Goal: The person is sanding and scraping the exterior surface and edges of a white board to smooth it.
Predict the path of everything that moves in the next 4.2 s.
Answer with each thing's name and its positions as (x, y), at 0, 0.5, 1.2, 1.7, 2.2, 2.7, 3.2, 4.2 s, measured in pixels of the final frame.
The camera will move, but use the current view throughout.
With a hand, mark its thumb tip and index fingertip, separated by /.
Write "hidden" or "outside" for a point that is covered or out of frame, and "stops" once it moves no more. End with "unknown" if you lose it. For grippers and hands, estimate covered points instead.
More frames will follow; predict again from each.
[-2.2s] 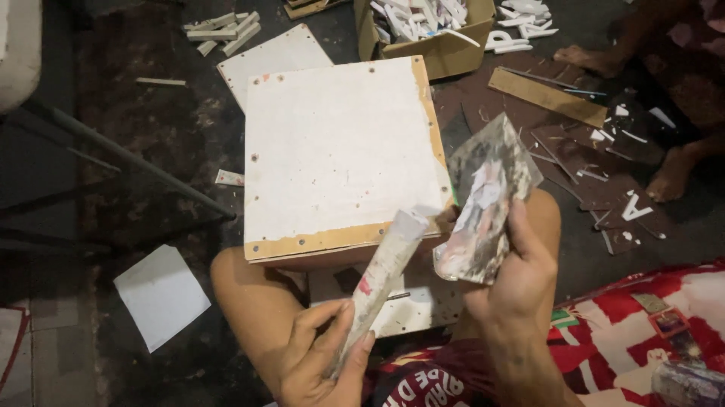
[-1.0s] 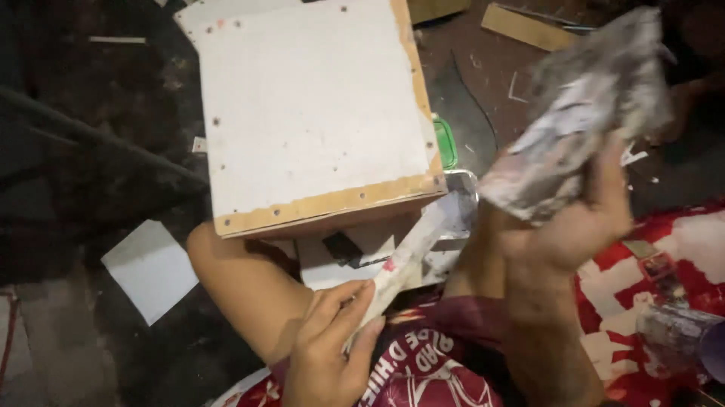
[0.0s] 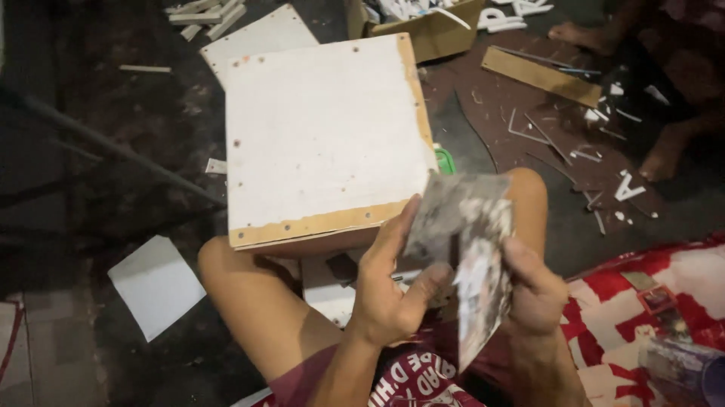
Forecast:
dark putty-stained metal scraper: (485, 277) (439, 199) (428, 217) (409, 232) (419, 252) (447, 226) (446, 246) (446, 214)
plain grey metal scraper: (444, 215) (250, 276) (345, 272) (324, 263) (326, 277) (384, 271) (337, 258) (298, 297)
left hand: (442, 265)/(427, 212) (294, 286)/(232, 247) (328, 282)/(309, 243) (304, 275)/(283, 236) (305, 378)/(318, 316) (378, 309)/(400, 284) (320, 302)/(344, 257) (296, 314)/(281, 273)
right hand: (514, 246)/(483, 237) (468, 210)/(443, 187) (426, 251)/(422, 270) (416, 263)/(407, 261) (448, 241)/(425, 219) (445, 250)/(447, 210) (461, 245)/(467, 204) (464, 222)/(457, 189)

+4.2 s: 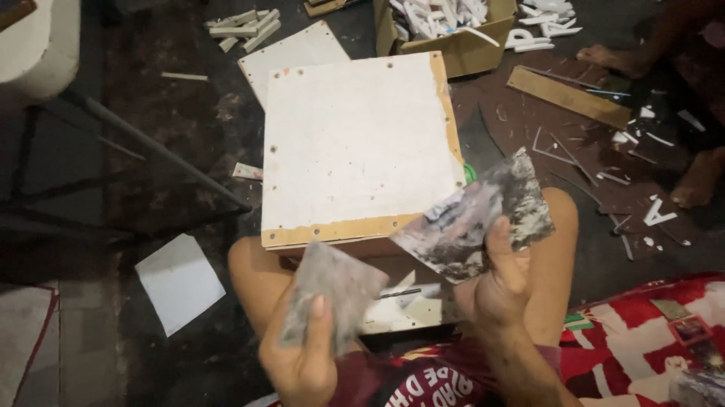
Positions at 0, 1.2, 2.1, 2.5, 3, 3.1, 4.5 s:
dark putty-stained metal scraper: (478, 220) (473, 251) (477, 258) (465, 253) (478, 251) (481, 252) (446, 265)
plain grey metal scraper: (331, 294) (412, 276) (397, 261) (405, 261) (411, 252) (408, 255) (332, 253)
left hand: (329, 310)/(315, 271) (403, 314)/(436, 291) (399, 308)/(419, 265) (400, 308)/(426, 268) (405, 295)/(422, 261) (401, 299)/(421, 261) (308, 262)/(301, 226)
right hand: (496, 229)/(489, 197) (480, 256)/(471, 226) (475, 268)/(465, 261) (465, 263)/(452, 254) (490, 257)/(478, 222) (491, 258)/(478, 227) (460, 256)/(454, 265)

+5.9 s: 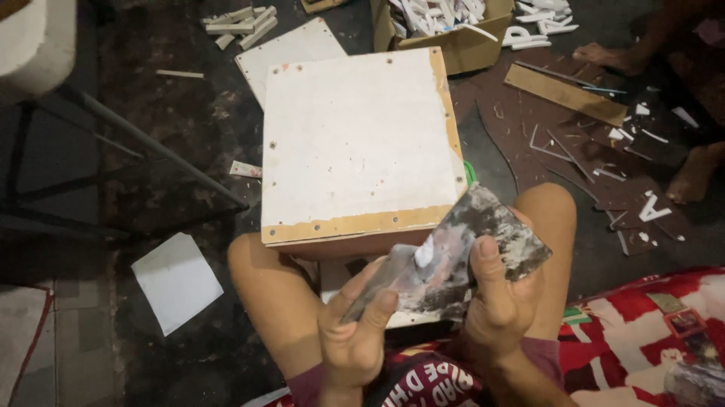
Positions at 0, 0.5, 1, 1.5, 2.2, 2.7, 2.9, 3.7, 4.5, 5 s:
dark putty-stained metal scraper: (476, 249) (465, 244) (472, 242) (467, 237) (481, 245) (509, 250) (479, 250) (516, 223) (461, 246) (469, 234)
plain grey metal scraper: (383, 280) (363, 257) (393, 254) (419, 262) (398, 247) (353, 254) (337, 279) (348, 271) (370, 273) (360, 273)
left hand: (394, 304)/(382, 265) (377, 299)/(379, 256) (402, 295)/(416, 257) (404, 298)/(429, 271) (385, 302)/(417, 261) (344, 293)/(376, 252) (338, 303)/(336, 256) (337, 291)/(348, 257) (361, 298)/(370, 256) (346, 288)/(363, 251)
right hand: (486, 246)/(482, 216) (484, 253)/(462, 248) (476, 256)/(464, 253) (482, 249)/(466, 264) (503, 248)/(487, 211) (537, 241)/(537, 195) (516, 236)/(509, 188) (553, 213)/(524, 201) (493, 235)/(475, 215) (502, 221)/(488, 192)

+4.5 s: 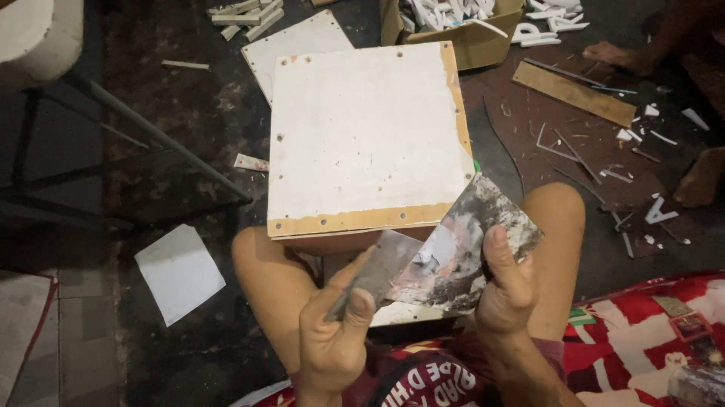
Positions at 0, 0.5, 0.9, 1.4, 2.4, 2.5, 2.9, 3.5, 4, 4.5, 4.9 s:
dark putty-stained metal scraper: (467, 246) (475, 235) (426, 349) (396, 361) (445, 237) (446, 233) (456, 241) (450, 233) (485, 264) stops
plain grey metal scraper: (376, 271) (367, 272) (351, 251) (356, 253) (297, 298) (340, 299) (373, 278) (415, 286) (392, 263) (375, 277) (403, 273)
left hand: (367, 296)/(376, 255) (352, 286)/(370, 250) (320, 268)/(340, 236) (330, 276)/(349, 239) (283, 311)/(282, 283) (311, 313)/(299, 274) (344, 278)/(337, 244) (390, 356)/(424, 322) (382, 310)/(404, 271) (385, 288)/(386, 261) (397, 300)/(401, 294)
right hand: (499, 236)/(481, 216) (509, 222)/(495, 193) (440, 354)/(411, 358) (411, 366)/(398, 367) (483, 233)/(459, 209) (489, 232)/(464, 196) (463, 262)/(447, 250) (475, 240)/(445, 241) (517, 255)/(499, 228) (509, 250)/(489, 233) (519, 251)/(505, 224)

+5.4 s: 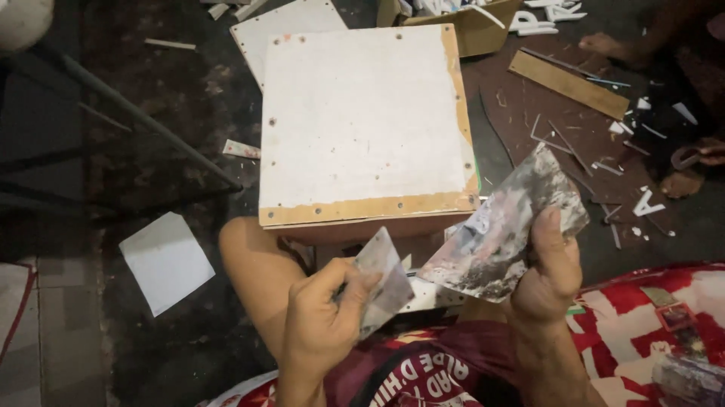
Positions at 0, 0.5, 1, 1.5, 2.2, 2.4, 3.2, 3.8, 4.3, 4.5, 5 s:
dark putty-stained metal scraper: (510, 228) (609, 143) (544, 163) (373, 149) (365, 142) stops
plain grey metal scraper: (383, 280) (392, 286) (414, 211) (552, 125) (463, 160) (459, 163) (458, 164) (456, 165) (457, 165) (456, 166) (473, 161)
left hand: (370, 282)/(371, 287) (387, 295)/(380, 283) (399, 236)/(397, 215) (357, 189)/(371, 190) (357, 159)/(356, 152) (355, 159)/(356, 152) (358, 153)/(365, 161) (356, 150)/(361, 152) (357, 157)/(354, 149) (358, 151)/(361, 154) (357, 153)/(365, 162)
right hand: (553, 213)/(533, 186) (660, 134)/(632, 94) (601, 156)/(562, 125) (543, 158)/(553, 131) (479, 159)/(470, 160) (472, 161)/(464, 162) (465, 164)/(463, 164) (466, 168)/(462, 165) (468, 171)/(465, 169) (467, 169)/(462, 167) (484, 166)/(475, 164)

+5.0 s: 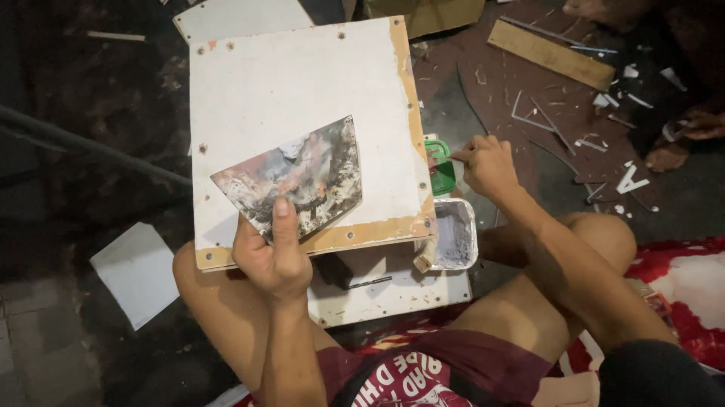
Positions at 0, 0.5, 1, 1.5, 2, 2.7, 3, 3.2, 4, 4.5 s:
dark putty-stained metal scraper: (294, 183) (289, 186) (323, 198) (341, 210) (435, 190) (431, 227) (391, 264) (392, 267) (415, 250) (428, 257)
plain grey metal scraper: (453, 158) (503, 151) (444, 248) (352, 268) (429, 249) (225, 316) (273, 305) (283, 311) (219, 310) (300, 322)
left hand: (282, 201)/(297, 207) (279, 204)/(293, 201) (282, 238)/(313, 238) (288, 325)/(305, 279) (294, 369)/(309, 351) (243, 355)/(199, 311) (272, 335)/(254, 291) (288, 340)/(269, 294) (230, 322)/(201, 299) (265, 338)/(250, 283)
right hand: (466, 163)/(456, 161) (498, 161)/(490, 144) (500, 252)/(465, 212) (402, 262)/(379, 237) (487, 244)/(454, 216) (456, 252)/(505, 184) (417, 263)/(418, 225) (419, 269)/(425, 231) (438, 267)/(434, 239) (421, 290)/(400, 297)

